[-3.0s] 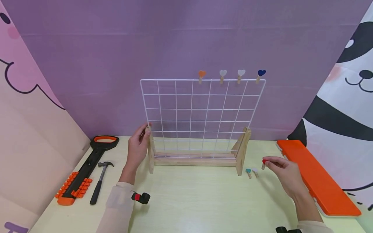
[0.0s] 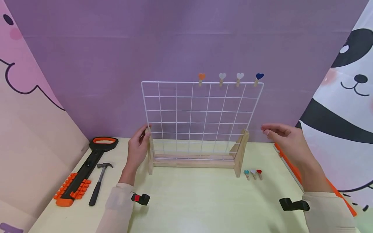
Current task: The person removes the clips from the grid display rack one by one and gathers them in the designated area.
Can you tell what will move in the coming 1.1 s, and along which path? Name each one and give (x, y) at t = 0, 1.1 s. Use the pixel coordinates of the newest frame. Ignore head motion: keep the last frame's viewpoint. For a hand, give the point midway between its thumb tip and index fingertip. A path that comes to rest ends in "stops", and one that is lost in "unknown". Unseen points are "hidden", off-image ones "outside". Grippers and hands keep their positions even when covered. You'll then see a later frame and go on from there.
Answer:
right hand: (268, 130) (256, 69)

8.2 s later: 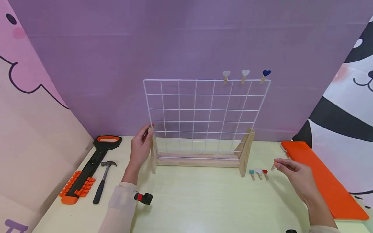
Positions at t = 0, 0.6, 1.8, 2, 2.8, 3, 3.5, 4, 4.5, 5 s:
orange heart clip: (274, 166) (274, 174) stops
right hand: (277, 160) (276, 167) (274, 169) (274, 168) (277, 168) (280, 165) (283, 143) (291, 115) (289, 89) (281, 72)

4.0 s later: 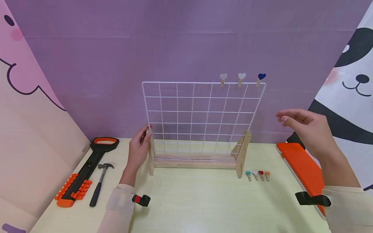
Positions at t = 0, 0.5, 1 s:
right hand: (285, 116) (283, 92) (276, 76)

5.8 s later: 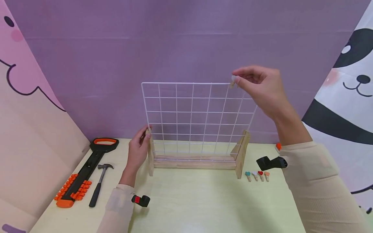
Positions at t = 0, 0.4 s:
white heart clip: (234, 82) (237, 93)
right hand: (239, 80) (242, 91)

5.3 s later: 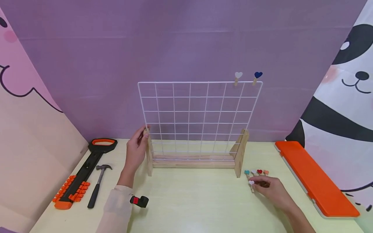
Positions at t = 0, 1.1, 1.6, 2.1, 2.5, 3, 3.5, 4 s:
right hand: (254, 180) (255, 181) (257, 181) (256, 179) (262, 171) (269, 155) (276, 129) (280, 105)

